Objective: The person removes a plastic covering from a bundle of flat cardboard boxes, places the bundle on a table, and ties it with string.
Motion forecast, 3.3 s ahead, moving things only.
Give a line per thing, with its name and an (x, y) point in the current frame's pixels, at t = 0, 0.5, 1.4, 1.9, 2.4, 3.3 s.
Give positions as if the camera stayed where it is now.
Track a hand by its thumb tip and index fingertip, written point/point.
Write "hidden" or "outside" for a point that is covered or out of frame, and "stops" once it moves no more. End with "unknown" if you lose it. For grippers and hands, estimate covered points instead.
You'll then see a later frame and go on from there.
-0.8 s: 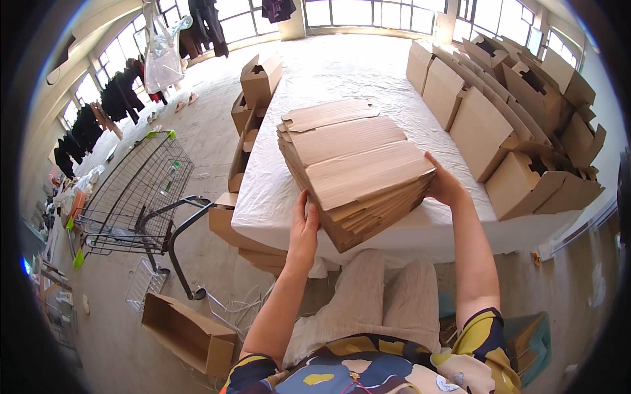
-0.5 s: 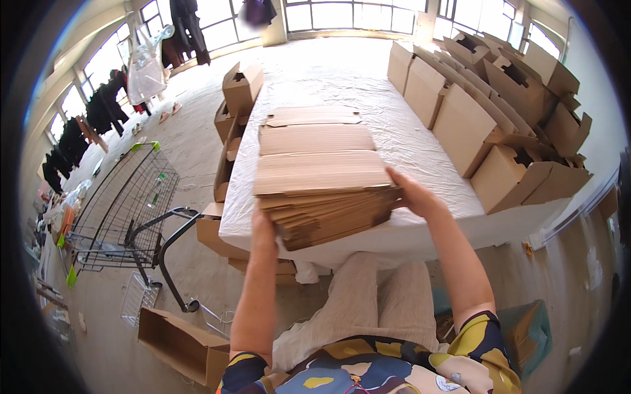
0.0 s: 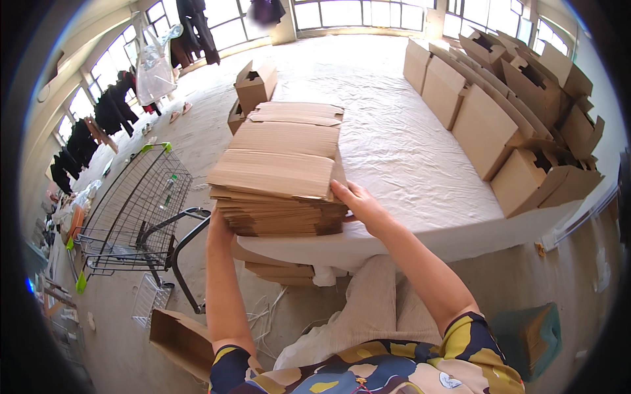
stack of flat cardboard boxes: (283, 172) (277, 167) (297, 155) (297, 115) (301, 122) (301, 122)
single flat cardboard box: (284, 148) (284, 147) (288, 138) (297, 99) (298, 98) (389, 195)
left hand: (222, 195)/(231, 189) (201, 176)/(218, 167) (243, 203)/(235, 196) (262, 138)/(254, 137) (249, 103)/(241, 105) (354, 214)/(352, 200)
right hand: (332, 180)/(333, 184) (331, 159)/(346, 148) (323, 157)/(339, 151) (325, 113)/(341, 114) (321, 114)/(342, 108) (432, 171)/(435, 154)

